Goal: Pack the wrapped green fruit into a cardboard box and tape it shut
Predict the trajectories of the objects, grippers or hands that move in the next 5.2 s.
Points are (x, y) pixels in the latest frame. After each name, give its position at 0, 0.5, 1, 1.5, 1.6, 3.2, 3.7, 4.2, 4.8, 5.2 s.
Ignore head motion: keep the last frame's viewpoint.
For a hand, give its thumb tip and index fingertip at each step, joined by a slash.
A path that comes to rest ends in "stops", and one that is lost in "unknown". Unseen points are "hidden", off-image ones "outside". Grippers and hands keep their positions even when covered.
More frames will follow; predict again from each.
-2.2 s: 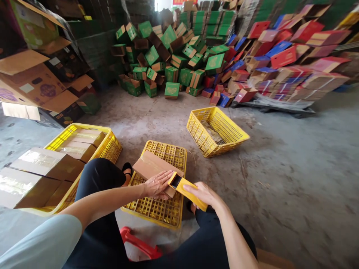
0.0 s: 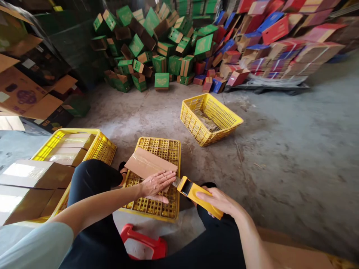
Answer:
brown cardboard box: (150, 167) (151, 168) (151, 167) (150, 168) (150, 168) hidden (161, 198) (107, 197) (123, 188) (126, 186)
yellow tape dispenser: (200, 197) (201, 199) (210, 206) (202, 198) (201, 198) (198, 191) (182, 214) (167, 210) (151, 206) (159, 217)
left hand: (167, 202)/(175, 177) (173, 193)/(183, 174) stops
right hand: (196, 192)/(200, 201) (197, 196)/(202, 203) (206, 200)/(210, 206) (195, 193)/(202, 199) (192, 192)/(201, 197) (184, 184)/(204, 192) (172, 206)/(183, 224) unknown

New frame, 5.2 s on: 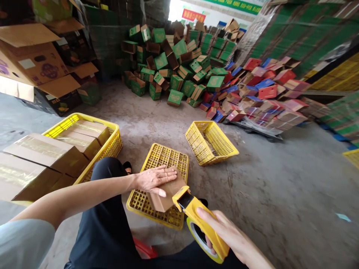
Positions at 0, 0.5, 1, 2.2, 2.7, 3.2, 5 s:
yellow tape dispenser: (201, 223) (199, 229) (203, 218) (211, 236) (208, 241) (206, 245) (194, 222)
left hand: (164, 199)/(178, 176) (160, 216)/(166, 179) (167, 215)/(176, 179) unknown
right hand: (196, 206)/(201, 222) (194, 215)/(199, 226) (196, 205)/(203, 217) (210, 225)/(211, 238) unknown

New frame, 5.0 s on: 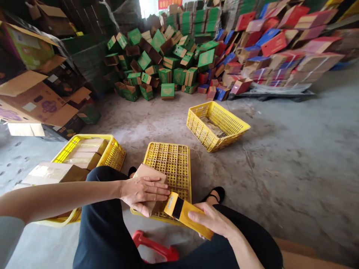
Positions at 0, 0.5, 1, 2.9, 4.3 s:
brown cardboard box: (149, 189) (151, 188) (149, 192) (161, 195) (165, 192)
yellow tape dispenser: (188, 215) (198, 219) (198, 221) (187, 208) (190, 196)
left hand: (152, 217)/(171, 199) (152, 215)/(169, 198) (152, 197)/(165, 178) (143, 169)/(156, 178) (155, 206)/(161, 180)
right hand: (188, 211)/(189, 217) (200, 217)/(198, 224) (195, 216)/(198, 219) (177, 198)/(189, 212) (182, 190)/(191, 199)

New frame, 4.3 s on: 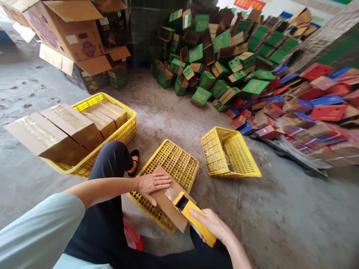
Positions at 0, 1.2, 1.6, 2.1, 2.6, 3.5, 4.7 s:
yellow tape dispenser: (195, 218) (200, 228) (200, 227) (209, 239) (207, 238) (217, 250) (211, 245)
left hand: (155, 205)/(170, 185) (161, 215)/(177, 199) (165, 224)/(183, 210) (166, 222)/(184, 210) (171, 234)/(189, 216) (174, 240)/(195, 224) (172, 182)/(172, 166)
right hand: (189, 208)/(194, 220) (196, 219)/(200, 229) (194, 217)/(199, 230) (203, 228)/(209, 241) (201, 227)/(207, 242) (212, 240)/(222, 258) (204, 230)/(209, 249)

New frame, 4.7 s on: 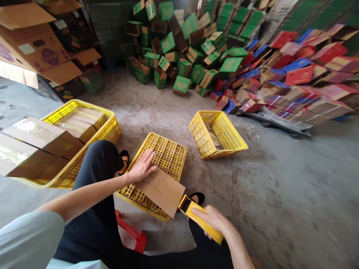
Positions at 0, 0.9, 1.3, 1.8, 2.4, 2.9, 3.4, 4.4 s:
brown cardboard box: (160, 190) (164, 197) (154, 178) (138, 176) (146, 175) (143, 176) (146, 180) (150, 175)
yellow tape dispenser: (201, 219) (207, 230) (173, 184) (168, 176) (172, 185) (172, 190) (179, 197) (187, 211)
left hand: (156, 169)/(155, 155) (145, 164)/(150, 174) (139, 154)/(143, 155) (138, 182)/(150, 157) (143, 173)/(156, 162) (149, 168)/(158, 166) (150, 176)/(164, 163) (144, 204)/(170, 178)
right hand: (193, 207)/(200, 223) (193, 213)/(215, 236) (165, 174)/(176, 190) (160, 164)/(171, 179) (165, 173)/(176, 189) (165, 178)/(174, 194) (175, 185)/(182, 196) (181, 199)/(188, 211)

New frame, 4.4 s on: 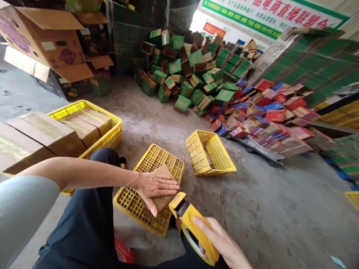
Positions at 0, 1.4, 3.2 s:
brown cardboard box: (160, 188) (162, 188) (152, 201)
left hand: (155, 217)/(178, 193) (157, 225)/(177, 203) (144, 172)/(148, 178)

